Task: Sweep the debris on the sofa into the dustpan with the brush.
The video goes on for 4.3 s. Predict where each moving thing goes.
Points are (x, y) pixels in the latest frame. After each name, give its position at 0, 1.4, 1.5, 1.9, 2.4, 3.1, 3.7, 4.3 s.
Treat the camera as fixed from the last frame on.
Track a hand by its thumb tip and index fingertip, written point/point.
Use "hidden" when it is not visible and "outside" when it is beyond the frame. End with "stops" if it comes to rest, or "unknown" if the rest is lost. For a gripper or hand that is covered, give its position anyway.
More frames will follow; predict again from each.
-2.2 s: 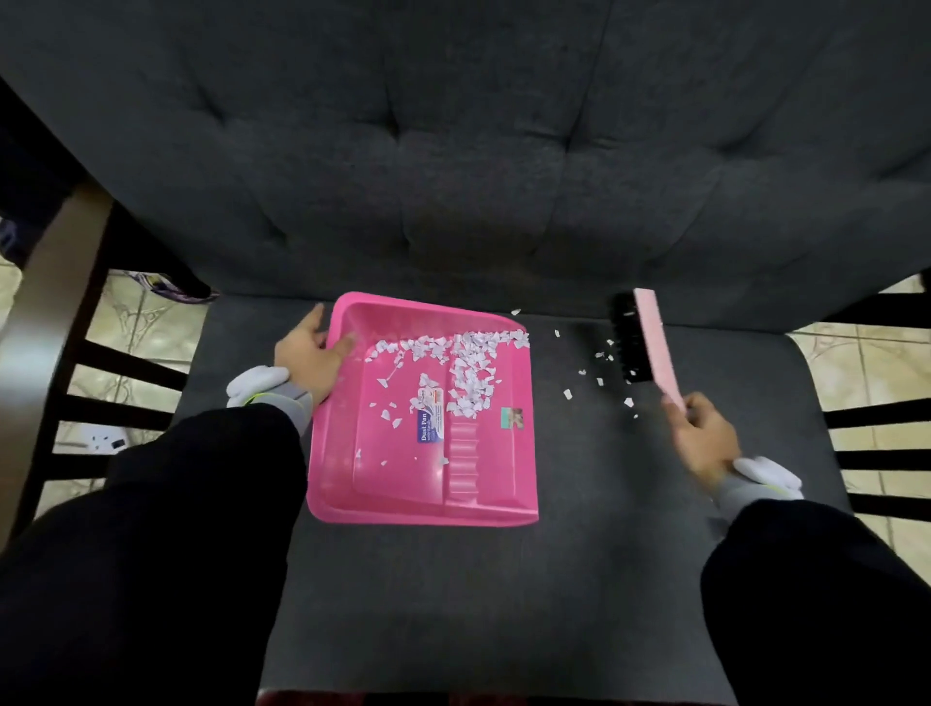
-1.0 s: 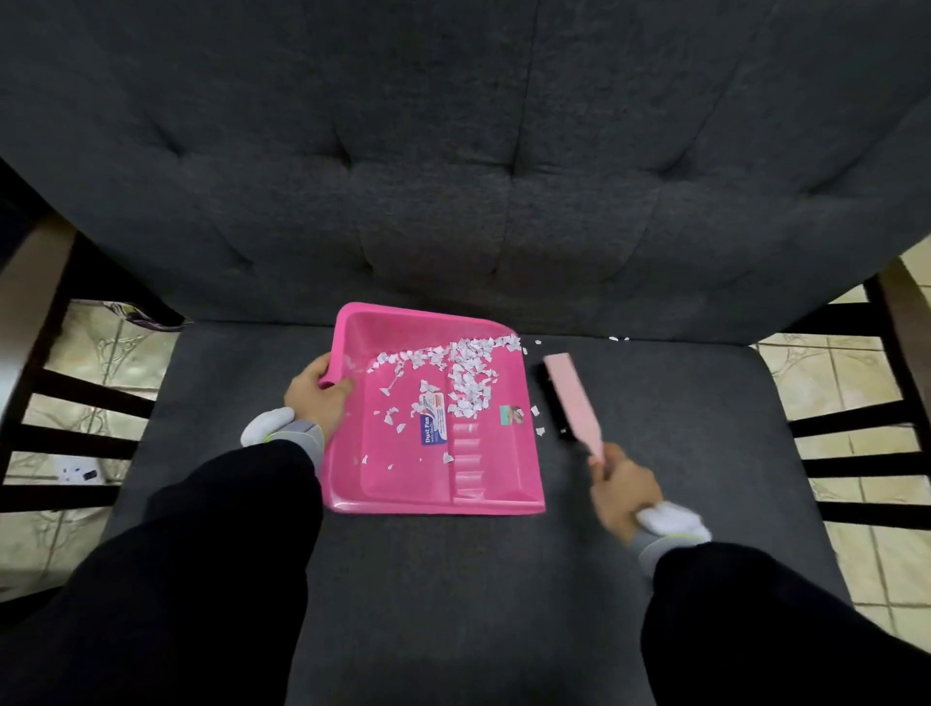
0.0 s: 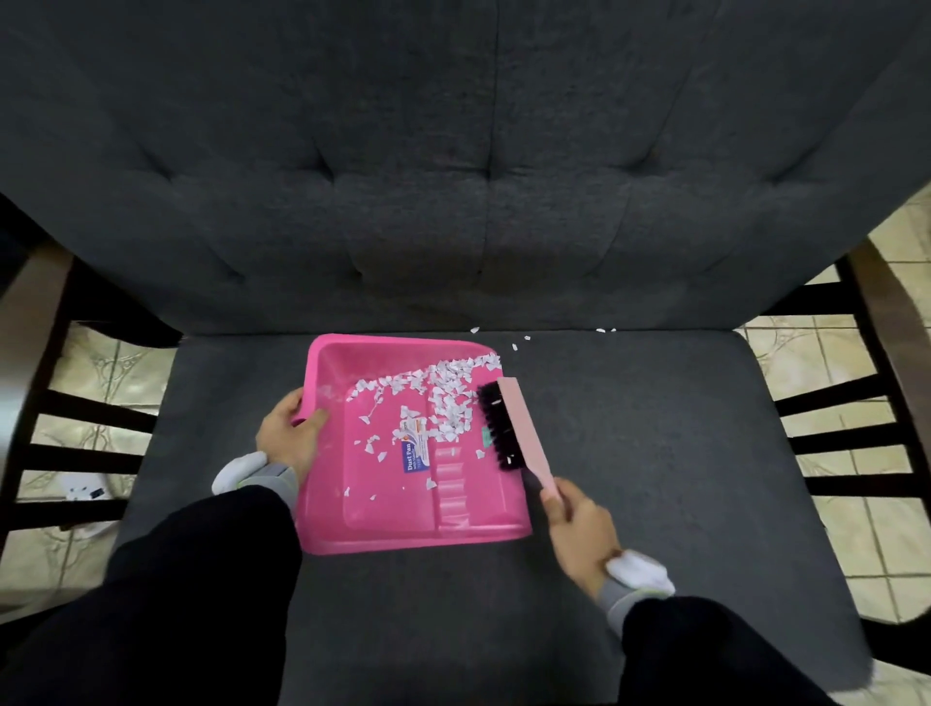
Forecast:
pink plastic dustpan: (412, 444) (361, 381) (362, 383) (362, 392) (327, 421) (298, 435) (393, 443) (393, 443)
pink hand brush with black bristles: (516, 431) (551, 365) (518, 383) (565, 380) (543, 385) (472, 393) (679, 332) (539, 342)
pile of white paper scraps: (447, 395) (399, 354) (399, 355) (400, 356) (376, 371) (355, 384) (434, 419) (434, 419)
left hand: (321, 410)/(323, 386) (295, 357)/(290, 349) (296, 357)/(291, 350) (296, 372)/(292, 360) (251, 403)/(243, 382) (242, 421)/(238, 402) (354, 312)/(348, 327) (378, 370)/(376, 365)
right hand: (547, 489)/(544, 478) (572, 416)/(572, 412) (546, 439)/(545, 434) (581, 437)/(579, 428) (562, 445)/(556, 433) (513, 439)/(508, 432) (647, 361)/(641, 362) (532, 392)/(521, 376)

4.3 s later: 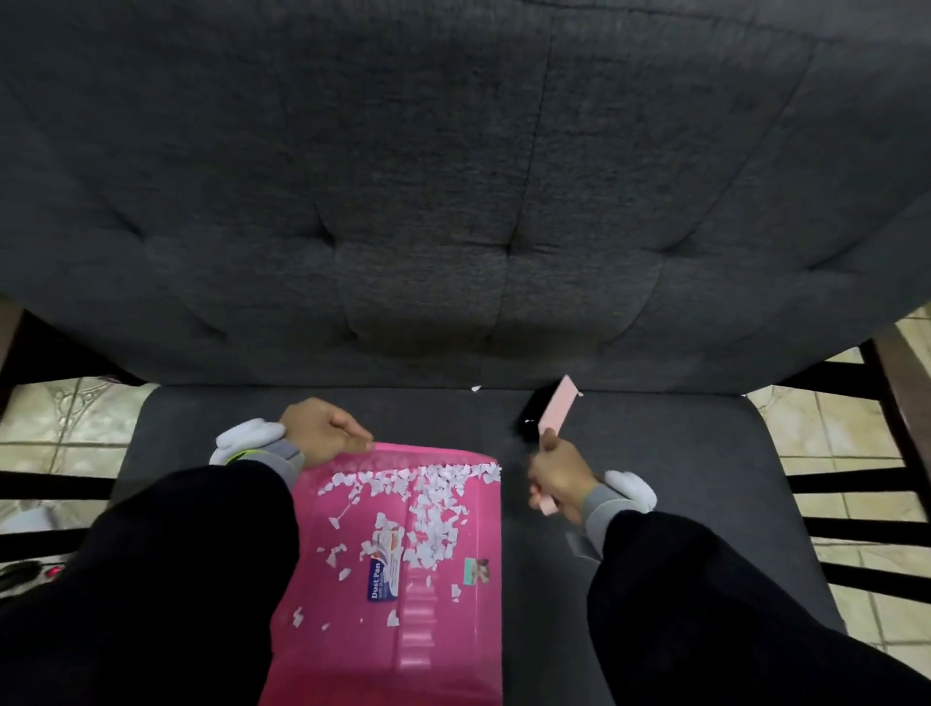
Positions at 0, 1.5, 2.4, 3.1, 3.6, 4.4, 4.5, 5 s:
pink hand brush with black bristles: (551, 415) (558, 405) (431, 436) (429, 390) (566, 395) (532, 382) (482, 383) (579, 397)
left hand: (374, 446)/(373, 440) (378, 406)/(381, 431) (370, 418)/(384, 438) (398, 409)/(411, 429) (478, 399)/(478, 401) (452, 432)/(452, 398) (452, 432)/(453, 400) (453, 430)/(457, 406)
right hand: (542, 470)/(531, 452) (604, 422)/(635, 435) (487, 447)/(507, 470) (470, 393)/(503, 403) (608, 400)/(630, 407) (569, 386)/(602, 410) (522, 382)/(554, 396) (623, 397)/(644, 407)

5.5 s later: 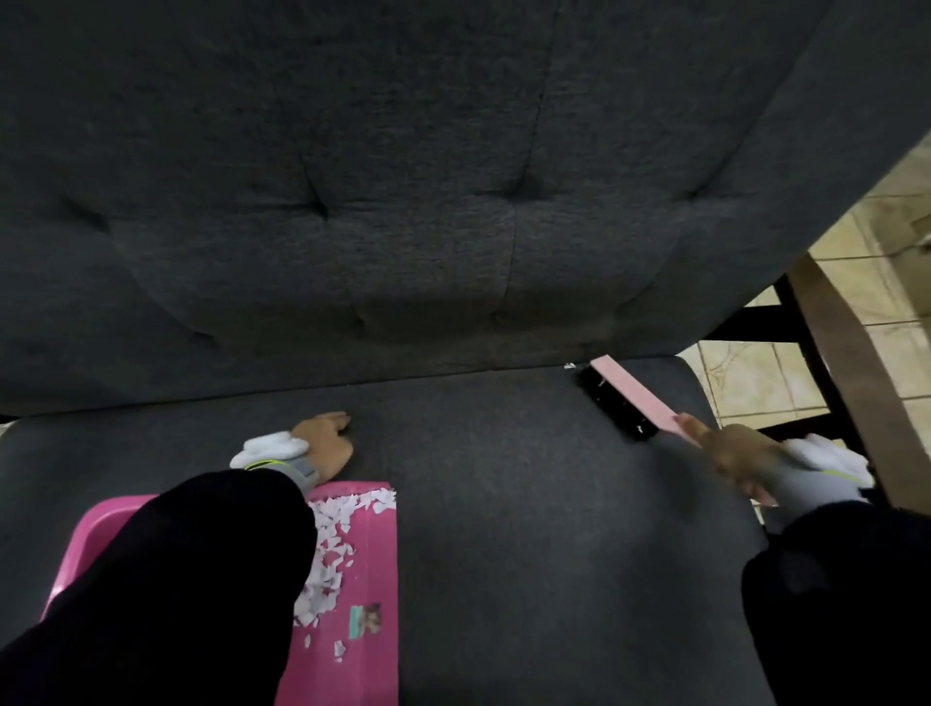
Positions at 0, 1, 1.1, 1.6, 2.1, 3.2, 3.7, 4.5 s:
pink plastic dustpan: (320, 597) (320, 597) (320, 597) (320, 597) (320, 597) (320, 597) (336, 475) (352, 459)
pink hand brush with black bristles: (634, 399) (619, 386) (593, 388) (581, 394) (526, 405) (332, 490) (489, 433) (500, 450)
pile of white paper scraps: (330, 550) (330, 550) (330, 550) (330, 550) (330, 550) (330, 550) (359, 430) (384, 418)
left hand: (341, 435)/(347, 408) (418, 416)/(425, 392) (424, 415)/(431, 391) (408, 408)/(416, 387) (370, 411)/(381, 390) (99, 570)/(70, 519) (165, 442)/(159, 429) (203, 460)/(194, 397)
right hand: (671, 417)/(706, 470) (651, 412)/(669, 434) (632, 411)/(649, 433) (636, 402)/(655, 429) (570, 420)/(585, 448) (399, 517)/(417, 592) (540, 473)/(547, 538) (518, 508)/(527, 508)

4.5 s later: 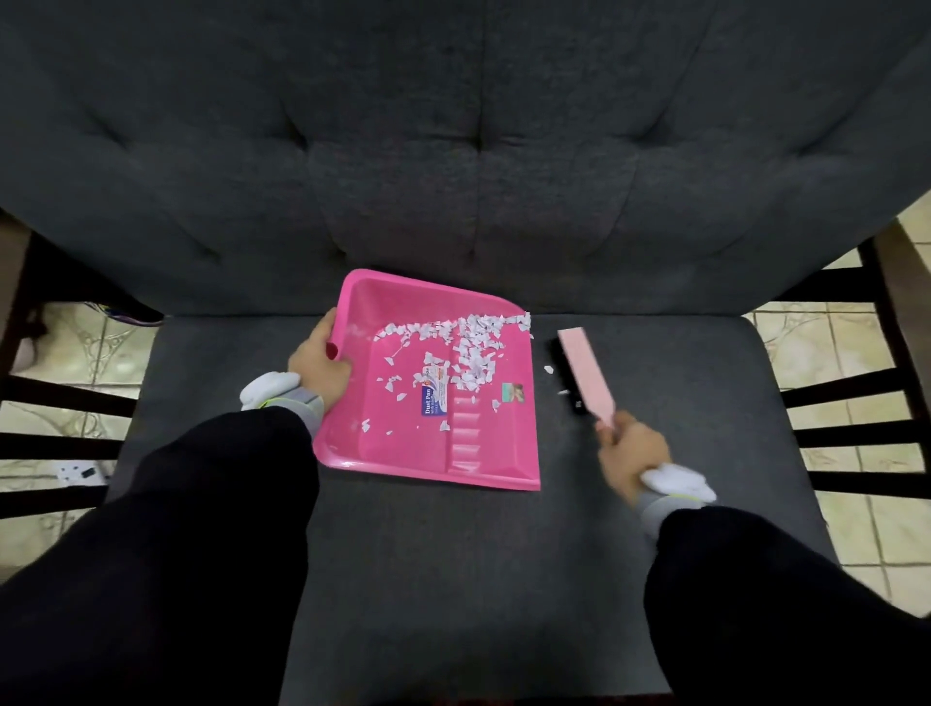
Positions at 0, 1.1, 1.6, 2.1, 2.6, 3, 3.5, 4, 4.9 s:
pink plastic dustpan: (432, 384) (401, 383) (399, 382) (383, 385) (381, 389) (360, 429) (338, 412) (336, 407) (355, 410)
pink hand brush with black bristles: (583, 377) (549, 341) (554, 323) (556, 334) (523, 355) (516, 337) (478, 324) (541, 339) (485, 352)
pile of white paper scraps: (473, 346) (434, 340) (434, 340) (419, 339) (414, 343) (395, 381) (364, 362) (365, 361) (377, 366)
left hand: (348, 354)/(339, 304) (299, 355)/(290, 301) (303, 346)/(294, 318) (277, 348)/(280, 320) (272, 360)/(277, 335) (237, 399)/(241, 366) (207, 391)/(204, 360) (214, 385)/(211, 351) (229, 390)/(231, 362)
right hand: (598, 424)/(602, 428) (582, 391)/(574, 384) (605, 358)/(598, 344) (603, 354)/(596, 355) (545, 403)/(539, 398) (544, 374)/(542, 373) (519, 345)/(518, 349) (567, 383)/(568, 382) (501, 399)/(498, 395)

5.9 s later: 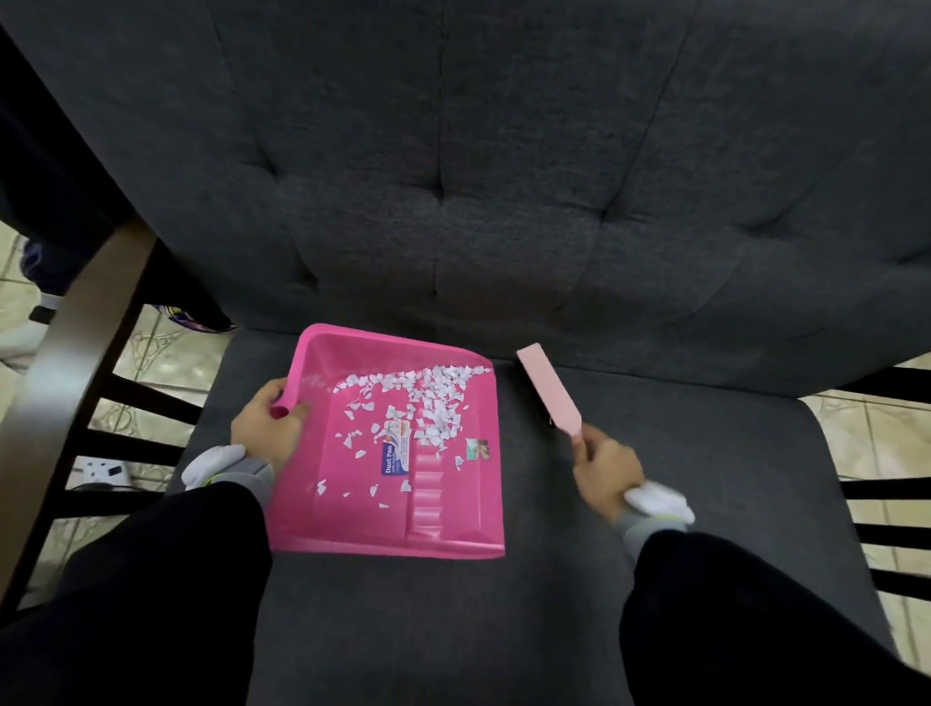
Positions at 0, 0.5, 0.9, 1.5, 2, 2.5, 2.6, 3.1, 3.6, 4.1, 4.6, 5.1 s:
pink plastic dustpan: (390, 445) (395, 438) (434, 439) (399, 425) (391, 421) (391, 418) (389, 417) (399, 434) (443, 437) (281, 541) outside hidden
pink hand brush with black bristles: (550, 390) (600, 382) (690, 408) (596, 383) (601, 373) (552, 407) (569, 393) (530, 420) (554, 364) (325, 466) outside hidden
pile of white paper scraps: (436, 402) (443, 397) (481, 399) (446, 384) (441, 381) (441, 381) (440, 380) (446, 393) (478, 376) (268, 478) outside hidden
left hand: (305, 400)/(302, 380) (317, 390)/(314, 373) (358, 389)/(358, 370) (322, 381)/(315, 363) (318, 373)/(312, 354) (317, 369)/(312, 352) (317, 369)/(312, 352) (316, 391)/(317, 372) (320, 423)/(318, 397) (34, 647)/(6, 615) unknown
right hand: (576, 431)/(571, 427) (647, 416)/(648, 419) (732, 436)/(726, 443) (630, 408)/(626, 407) (650, 397)/(641, 396) (600, 408)/(608, 427) (621, 409)/(616, 421) (563, 454)/(547, 467) (612, 412)/(610, 463) (425, 478)/(460, 531) outside outside

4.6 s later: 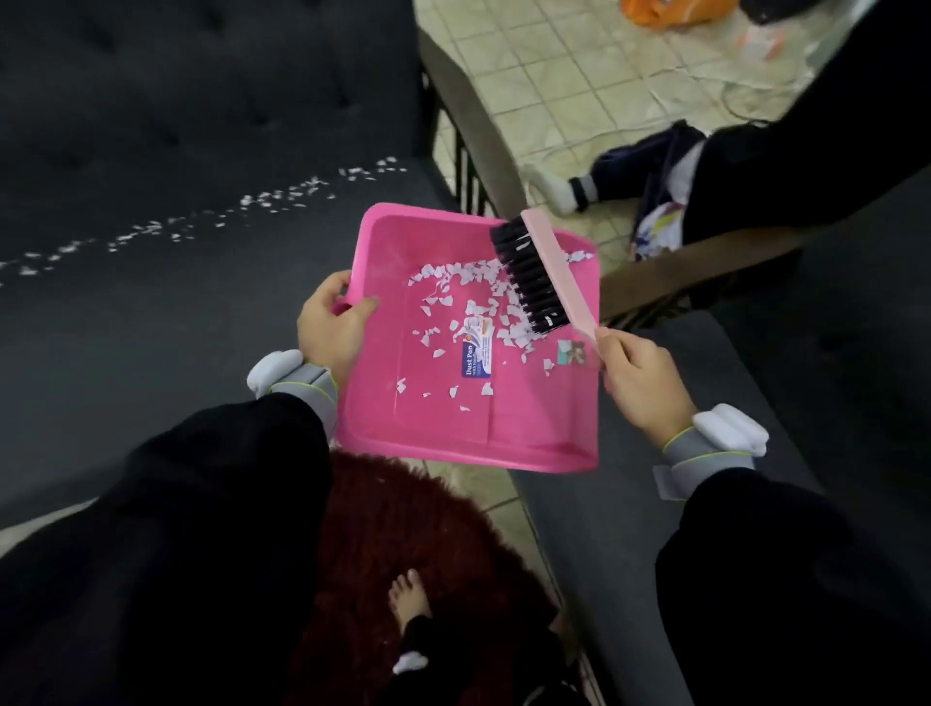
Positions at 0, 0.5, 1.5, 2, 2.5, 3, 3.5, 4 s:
pink plastic dustpan: (473, 342) (158, 333) (74, 315) (90, 316) (124, 299) stops
pink hand brush with black bristles: (544, 275) (239, 251) (137, 243) (135, 246) (176, 184) (391, 150) (369, 160) (359, 165)
pile of white paper scraps: (487, 301) (222, 292) (138, 294) (151, 297) (167, 290) stops
scattered white paper scraps: (305, 189) (305, 189) (305, 189) (305, 189) (305, 189) (305, 189) (296, 187) (264, 197)
left hand: (362, 302)/(359, 282) (44, 327)/(38, 309) outside (15, 314)/(12, 305) (17, 210)/(15, 210) (206, 182)/(216, 177) (219, 180)/(228, 175) (210, 190)/(215, 180)
right hand: (586, 330)/(591, 371) (296, 283)/(304, 315) (181, 260)/(179, 280) (176, 261)/(172, 280) (212, 210)/(204, 231) (403, 174)/(416, 169) (375, 190)/(387, 185) (372, 196)/(385, 182)

